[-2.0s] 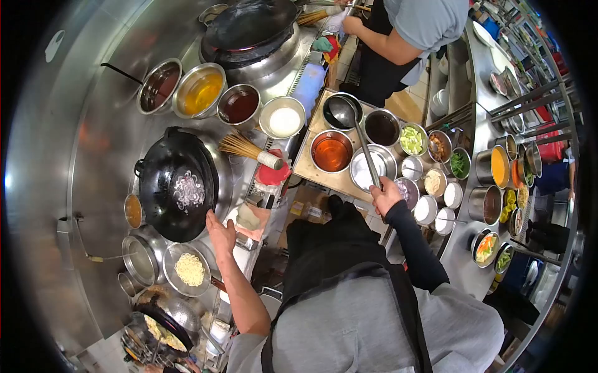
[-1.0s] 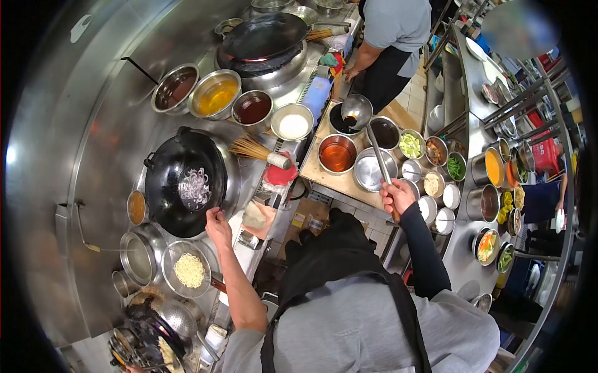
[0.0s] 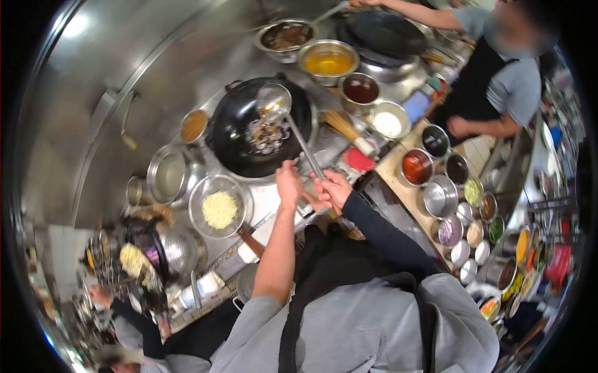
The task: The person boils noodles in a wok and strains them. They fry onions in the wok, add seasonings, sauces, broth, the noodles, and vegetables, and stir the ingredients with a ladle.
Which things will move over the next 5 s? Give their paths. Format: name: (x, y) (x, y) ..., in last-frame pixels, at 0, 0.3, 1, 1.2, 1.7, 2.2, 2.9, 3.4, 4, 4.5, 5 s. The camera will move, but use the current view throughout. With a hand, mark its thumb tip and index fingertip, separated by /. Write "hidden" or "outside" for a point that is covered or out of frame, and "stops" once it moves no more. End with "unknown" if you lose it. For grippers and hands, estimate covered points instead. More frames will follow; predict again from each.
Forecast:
long steel ladle: (292, 125) (409, 155) (476, 197) (478, 195) (472, 196) (373, 140) (287, 132) (314, 145) (447, 250) (459, 269) (463, 270)
black wok: (262, 129) (271, 124) (274, 125) (273, 125) (269, 125) (261, 127) (268, 126) stops
small seasoning spoon: (474, 273) (474, 273) (474, 273) (474, 273) (474, 273) hidden hidden hidden (470, 273) (485, 257) (475, 254)
left hand: (292, 173)/(294, 166) (297, 169)/(296, 165) (298, 168)/(298, 165) (297, 167)/(297, 164) (295, 169)/(295, 166) (294, 169)/(293, 166) (299, 226)/(298, 223) (330, 168)/(329, 163) (425, 269)/(425, 272) (443, 291)/(441, 289) (448, 291)/(446, 289)
right hand: (318, 180)/(313, 178) (424, 227)/(414, 220) (459, 244)/(458, 243) (460, 245)/(460, 244) (460, 241)/(457, 237) (388, 221)/(384, 212) (301, 170)/(306, 166) (353, 211)/(348, 203) (477, 273)/(475, 273) (488, 268)/(488, 264) (481, 270)/(480, 265)

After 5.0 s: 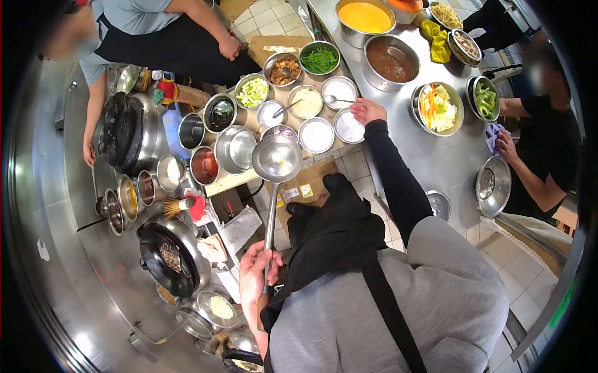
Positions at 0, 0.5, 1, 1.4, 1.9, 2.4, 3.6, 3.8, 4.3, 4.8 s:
long steel ladle: (274, 200) (285, 188) (269, 205) (277, 196) (250, 218) (285, 196) (310, 233) (310, 235) (313, 237) (316, 243)
small seasoning spoon: (340, 100) (312, 108) (308, 110) (323, 137) (315, 141) (356, 129) (372, 129) stops
dark brown sauce squeeze bottle: hidden hidden hidden hidden hidden hidden hidden (438, 356) (381, 247) (384, 264)
left hand: (268, 251)/(273, 245) (279, 238)/(283, 232) (270, 255)/(273, 248) (273, 238)/(278, 232) (255, 259)/(257, 254) (272, 235)/(276, 231) (267, 260)/(272, 251) (271, 261)/(277, 252) (282, 263)/(285, 254) (285, 267)/(288, 260)
right hand: (364, 101)/(357, 100) (327, 108)/(324, 107) (331, 105)/(325, 106) (335, 129)/(331, 127) (330, 137)/(325, 138) (367, 122)/(370, 119) unknown

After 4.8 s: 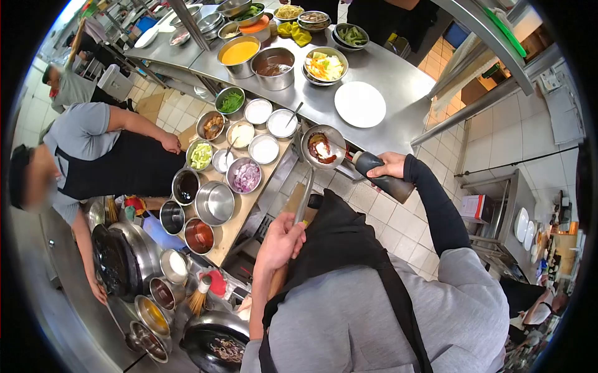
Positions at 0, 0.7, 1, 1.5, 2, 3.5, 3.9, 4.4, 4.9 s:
long steel ladle: (308, 185) (311, 167) (302, 171) (299, 165) (303, 169) (300, 142) (263, 164) (206, 292) (212, 351)
dark brown sauce squeeze bottle: (381, 175) (484, 50) outside outside outside outside outside hidden hidden
blue-black sauce squeeze bottle: outside outside outside outside (404, 70) outside outside hidden hidden
left hand: (303, 224)/(302, 222) (295, 214)/(294, 205) (289, 220)/(287, 212) (289, 215)/(287, 209) (297, 216)/(297, 211) (290, 192)/(289, 186) (264, 216)/(268, 209) (229, 291)/(229, 290) (245, 353)/(246, 348)
right hand: (370, 175)/(372, 175) (510, 63)/(472, 13) unknown

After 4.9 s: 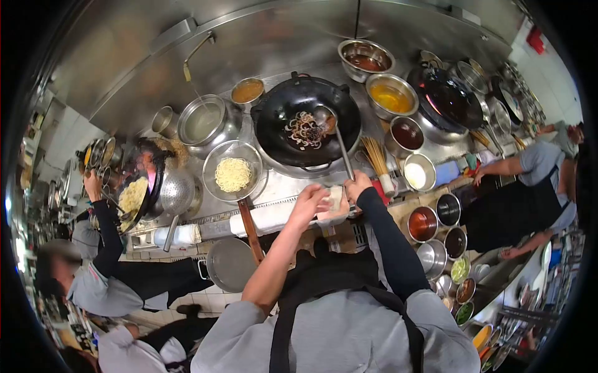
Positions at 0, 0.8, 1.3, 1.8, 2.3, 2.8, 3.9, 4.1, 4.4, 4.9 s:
long steel ladle: (340, 142) (322, 133) (345, 124) (320, 148) (338, 139) (314, 118) (322, 127) (321, 137) (325, 130) (331, 132)
mesh strainer with wooden handle: (233, 171) (233, 171) (233, 170) (223, 169) (223, 153) (255, 127) (264, 106) (224, 121) (226, 170) (241, 173)
clump of yellow noodles: (233, 174) (233, 174) (233, 174) (222, 173) (223, 159) (255, 132) (309, 131) stops
left hand: (323, 189)/(323, 188) (238, 232)/(235, 235) (246, 228)/(249, 228) (241, 232)/(241, 229) (235, 228)/(237, 223) (262, 210)/(261, 204) (266, 190)/(261, 176) (245, 200)/(242, 194) (245, 230)/(245, 227) (239, 228)/(232, 224)
right hand: (348, 180)/(349, 179) (339, 165)/(339, 164) (349, 162)/(352, 152) (338, 159)/(332, 164) (354, 197)/(359, 183) (340, 181)/(344, 165) (336, 175)/(341, 161) (337, 181)/(337, 173) (340, 172)/(344, 159) (345, 178)/(341, 171)

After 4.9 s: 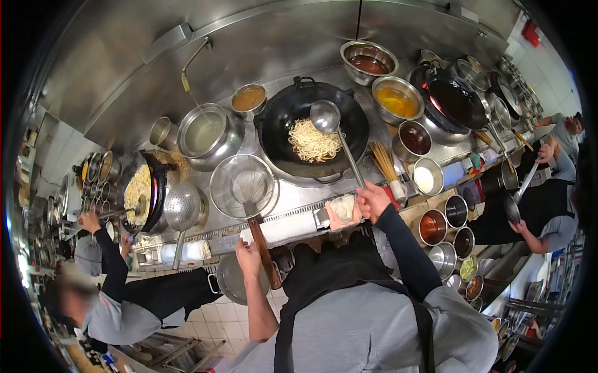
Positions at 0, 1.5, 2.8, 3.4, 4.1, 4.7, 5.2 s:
long steel ladle: (343, 142) (279, 212) stops
left hand: (253, 244)/(244, 240) (379, 246)/(380, 235) (407, 321)/(411, 314) (401, 325)/(405, 318) (402, 313)/(406, 306) (399, 315)/(401, 309) (399, 315)/(401, 309)
right hand: (361, 191)/(356, 183) (410, 277)/(411, 276) outside outside outside outside outside

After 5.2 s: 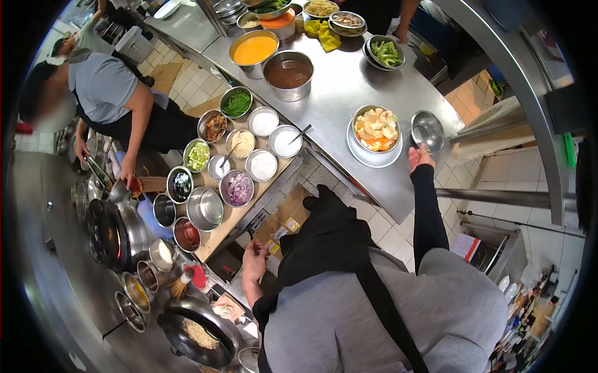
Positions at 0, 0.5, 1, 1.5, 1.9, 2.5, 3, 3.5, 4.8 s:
long steel ladle: (262, 337) (262, 337) (262, 337) (262, 337) (263, 333) (230, 349) (206, 330) (192, 317) (195, 321)
steel bowl of mixed vegetables: (377, 129) (374, 128) (257, 195) (226, 347) outside outside (193, 358) (183, 360) (192, 366)
left hand: (266, 246)/(261, 241) (274, 253)/(269, 249) (259, 301)/(253, 298) (244, 356)/(245, 355) (271, 371)/outside outside (199, 360)/(202, 363) (194, 362)/(194, 366) (202, 370)/outside
right hand: (421, 145)/(417, 150) (387, 145)/(391, 149) (281, 192)/(288, 192) (224, 332)/(224, 330) (249, 338)/(244, 334) (215, 344)/(218, 343) (203, 345)/(205, 345) (178, 331)/(183, 332) (178, 330)/(181, 331)

